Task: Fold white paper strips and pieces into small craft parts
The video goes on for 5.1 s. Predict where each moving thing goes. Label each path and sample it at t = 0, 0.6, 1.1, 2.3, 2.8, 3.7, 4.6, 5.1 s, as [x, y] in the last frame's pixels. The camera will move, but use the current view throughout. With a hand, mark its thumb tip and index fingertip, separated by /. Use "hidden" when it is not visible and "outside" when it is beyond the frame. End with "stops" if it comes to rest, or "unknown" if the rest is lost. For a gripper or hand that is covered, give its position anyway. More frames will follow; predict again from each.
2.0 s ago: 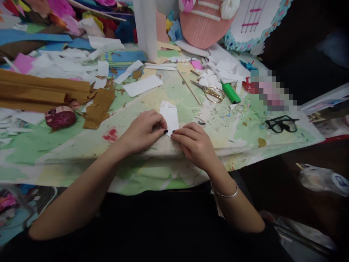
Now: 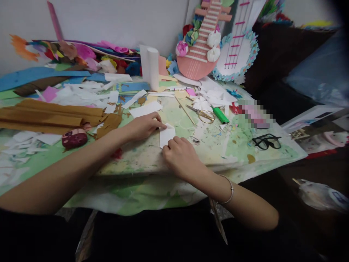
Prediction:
small white folded paper piece: [167, 138] [167, 136] [166, 131] [165, 118] [165, 117] [163, 116] [163, 111] [162, 114]
left hand: [161, 128]/[167, 129] [161, 127]/[167, 130] [157, 134]/[168, 128] [153, 118]/[157, 117] [154, 118]/[157, 115] [153, 117]/[157, 116] [151, 114]/[155, 114] [151, 116]/[153, 118]
right hand: [168, 152]/[168, 154] [165, 153]/[165, 156] [172, 138]/[171, 144] [179, 118]/[171, 107] [179, 116]/[176, 117] [178, 115]/[175, 118] [178, 111]/[174, 114] [177, 117]/[172, 119]

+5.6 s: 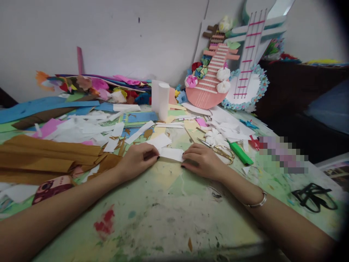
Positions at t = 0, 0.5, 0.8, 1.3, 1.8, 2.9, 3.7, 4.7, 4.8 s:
left hand: [156, 156]/[157, 157] [156, 158]/[158, 160] [157, 160]/[159, 163] [159, 160]/[160, 163] [158, 160]/[160, 159] [159, 160]/[157, 162] [158, 158]/[155, 161] [157, 158]/[164, 160] [157, 159]/[164, 160]
right hand: [183, 164]/[183, 162] [185, 159]/[183, 162] [186, 161]/[180, 164] [186, 161]/[184, 163] [186, 161]/[186, 163] [187, 160]/[187, 161] stops

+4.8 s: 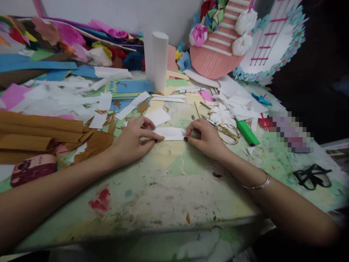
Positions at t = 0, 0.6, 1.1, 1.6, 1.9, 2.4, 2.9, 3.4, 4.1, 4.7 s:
left hand: [155, 137]/[163, 139] [157, 148]/[160, 146] [154, 149]/[166, 141] [149, 148]/[157, 143] [151, 146]/[155, 142] [149, 145]/[154, 143] [160, 148]/[163, 142] [159, 149]/[163, 143] [155, 152]/[160, 146] [158, 157]/[162, 153]
right hand: [191, 138]/[188, 136] [184, 142]/[181, 147] [183, 148]/[176, 139] [190, 142]/[184, 142] [193, 141]/[187, 145] [192, 139]/[188, 147] [191, 142]/[187, 146] [186, 146]/[185, 149] [161, 123]/[159, 125] [153, 132]/[149, 132]

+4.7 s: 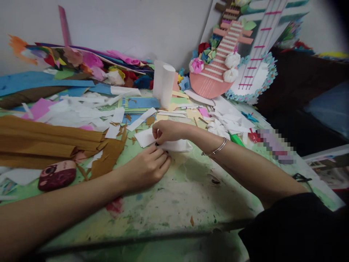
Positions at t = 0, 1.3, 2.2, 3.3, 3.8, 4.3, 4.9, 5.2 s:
left hand: [165, 164]/[168, 162] [158, 146]/[160, 148] [160, 147]/[162, 148] [162, 150]/[160, 152] stops
right hand: [160, 142]/[156, 142] [193, 147]/[187, 148] [192, 146]/[187, 148] [190, 150]/[188, 150] stops

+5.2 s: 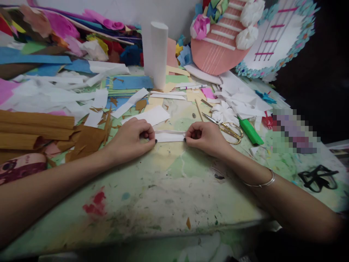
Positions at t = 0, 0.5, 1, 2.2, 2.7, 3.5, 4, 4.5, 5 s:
left hand: [153, 140]/[150, 141] [155, 138]/[160, 141] [159, 146]/[166, 145] [156, 148]/[158, 146] [154, 146]/[158, 146] [153, 150]/[158, 150] [156, 146]/[163, 142] [161, 143]/[169, 134] [159, 141]/[163, 139]
right hand: [188, 140]/[187, 140] [190, 139]/[179, 140] [186, 142]/[180, 145] [189, 145]/[186, 150] [187, 142]/[183, 143] [186, 144]/[181, 144] [187, 140]/[181, 143] [187, 137]/[182, 140] [188, 138]/[181, 139]

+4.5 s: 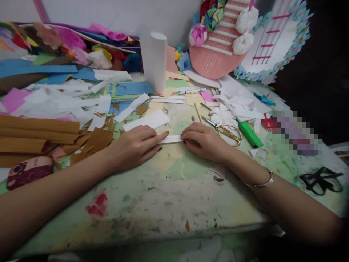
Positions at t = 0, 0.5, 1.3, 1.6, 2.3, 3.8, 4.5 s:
left hand: [160, 146]/[168, 136] [159, 143]/[163, 142] [155, 135]/[152, 138] [154, 135]/[155, 135] [155, 138]/[154, 137] [155, 146]/[162, 150] [157, 142]/[163, 139]
right hand: [186, 139]/[182, 142] [186, 141]/[181, 142] [187, 136]/[188, 138] [189, 136]/[188, 136] [189, 139]/[189, 138] [184, 146]/[181, 146] [185, 141]/[181, 138]

